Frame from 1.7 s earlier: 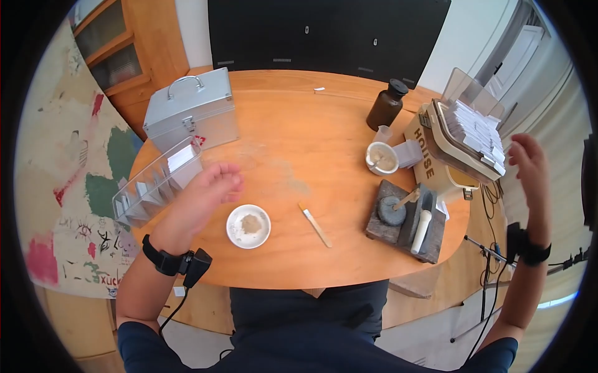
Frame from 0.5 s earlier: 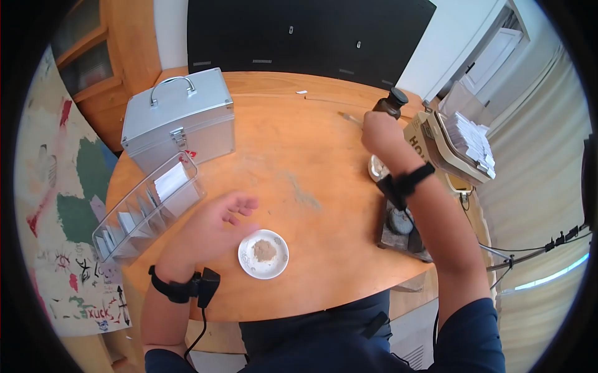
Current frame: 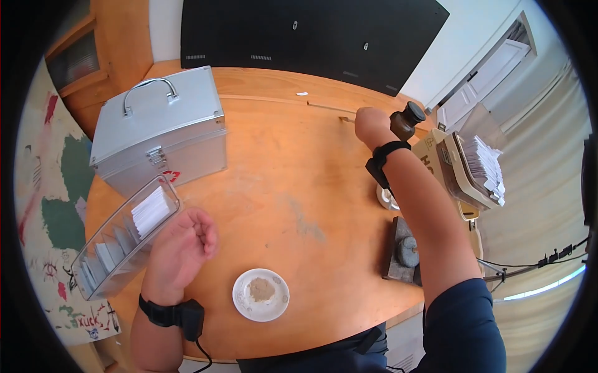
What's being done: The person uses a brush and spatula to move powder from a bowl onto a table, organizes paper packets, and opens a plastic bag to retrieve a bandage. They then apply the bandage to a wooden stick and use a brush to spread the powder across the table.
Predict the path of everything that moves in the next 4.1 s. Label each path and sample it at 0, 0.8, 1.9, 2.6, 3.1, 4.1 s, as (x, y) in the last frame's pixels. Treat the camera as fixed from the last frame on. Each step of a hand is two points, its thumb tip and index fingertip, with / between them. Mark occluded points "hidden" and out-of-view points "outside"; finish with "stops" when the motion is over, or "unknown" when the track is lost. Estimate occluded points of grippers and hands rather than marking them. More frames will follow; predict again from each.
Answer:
small wooden-handled brush: (354, 120) (358, 119) (367, 124) (366, 135) (355, 138) (358, 161)
left hand: (191, 228)/(206, 220) (193, 229)/(208, 223) (193, 229)/(208, 224) (197, 233)/(210, 227) (199, 235)/(213, 229) (204, 236)/(216, 232)
right hand: (365, 125)/(364, 126) (368, 122)/(368, 119) (378, 118)/(381, 124) (376, 133)/(377, 132) (367, 137)/(367, 134) (372, 161)/(371, 158)

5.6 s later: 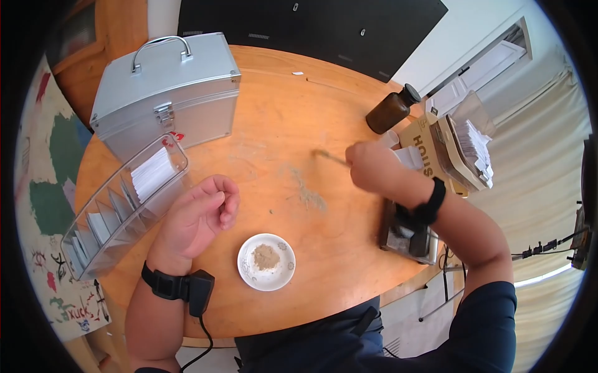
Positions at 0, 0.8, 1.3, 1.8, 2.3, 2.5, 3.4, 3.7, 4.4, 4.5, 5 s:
small wooden-handled brush: (342, 162) (336, 151) (334, 143) (334, 137) (337, 109) (318, 147) (275, 75) (254, 99) (271, 126) (274, 126) (279, 134)
right hand: (357, 164)/(354, 163) (358, 145)/(352, 145) (355, 144)/(351, 143) (352, 140)/(348, 141) (348, 115)/(346, 114) (342, 140)/(335, 141) (290, 80)/(285, 79) (275, 98)/(270, 98) (293, 117)/(286, 119) (297, 115)/(290, 117) (303, 125)/(297, 127)

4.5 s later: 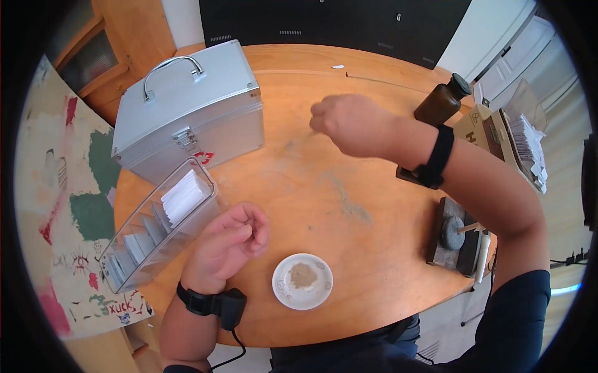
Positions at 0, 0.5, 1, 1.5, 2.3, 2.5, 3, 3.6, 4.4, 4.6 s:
small wooden-handled brush: (309, 136) (316, 144) (294, 72) (312, 91) (323, 98) (333, 155) (333, 164) (339, 154) (345, 172) (368, 129)
right hand: (334, 122)/(326, 125) (341, 132)/(335, 134) (314, 71)/(308, 70) (337, 92)/(330, 91) (344, 99)/(339, 99) (358, 145)/(350, 145) (359, 151)/(352, 151) (367, 151)/(358, 149) (375, 165)/(367, 163) (385, 140)/(382, 140)

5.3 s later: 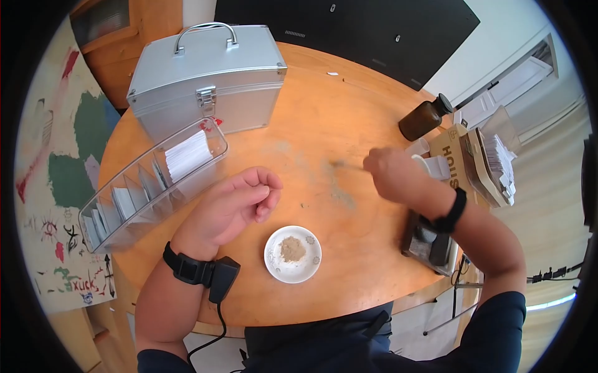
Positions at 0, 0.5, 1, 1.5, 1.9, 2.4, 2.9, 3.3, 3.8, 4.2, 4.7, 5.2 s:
small wooden-handled brush: (358, 167) (359, 181) (356, 160) (359, 193) (353, 194) (351, 193) (335, 180) (339, 188) (347, 191) (350, 191) (339, 162) (304, 158)
right hand: (382, 171)/(376, 169) (380, 192)/(377, 187) (372, 173)/(371, 170) (381, 201)/(380, 197) (375, 203)/(374, 200) (373, 199)/(372, 197) (359, 180)/(352, 178) (363, 183)/(359, 183) (371, 197)/(366, 194) (373, 194)/(369, 192) (361, 171)/(355, 169) (327, 162)/(319, 160)

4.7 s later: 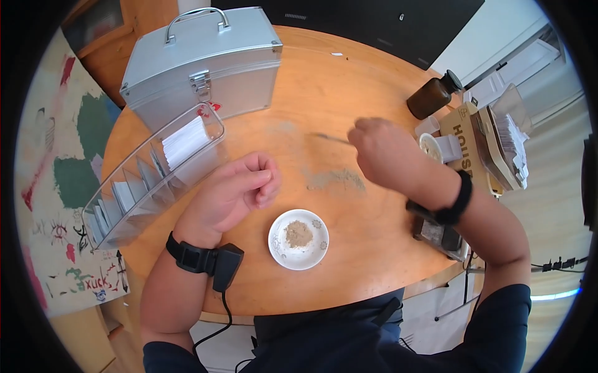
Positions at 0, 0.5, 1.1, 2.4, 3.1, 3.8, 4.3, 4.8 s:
small wooden-handled brush: (344, 141) (306, 138) (306, 107) (329, 154) (305, 114) (329, 169) (378, 137) (390, 186)
left hand: (264, 174)/(269, 175) (265, 174)/(270, 178) (266, 182)/(266, 189) (266, 178)/(264, 189) (269, 191)/(260, 201) (270, 232)/(261, 232) (273, 233)/(260, 230) (273, 227)/(264, 229)
right hand: (368, 150)/(361, 148) (331, 142)/(323, 140) (333, 115)/(326, 113) (361, 147)/(353, 147) (331, 122)/(324, 121) (356, 166)/(349, 162) (397, 149)/(392, 147) (407, 203)/(406, 199)

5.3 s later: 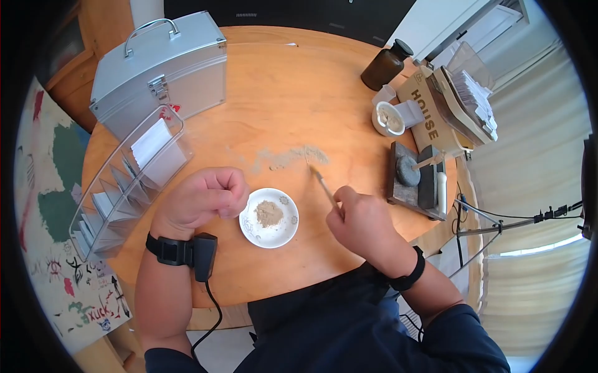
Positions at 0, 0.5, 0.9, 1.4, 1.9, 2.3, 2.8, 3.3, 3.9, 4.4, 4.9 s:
small wooden-handled brush: (328, 191) (339, 173) (338, 164) (327, 162) (309, 168) (317, 161) (319, 170) (330, 185) (318, 189) (315, 176) (314, 148)
right hand: (341, 208)/(349, 207) (343, 186)/(349, 186) (341, 178)/(349, 181) (341, 170)/(343, 170) (328, 173)/(327, 168) (331, 171)/(333, 167) (334, 180)/(337, 177) (341, 198)/(344, 193) (333, 197)/(340, 197) (324, 190)/(325, 185) (323, 162)/(325, 161)

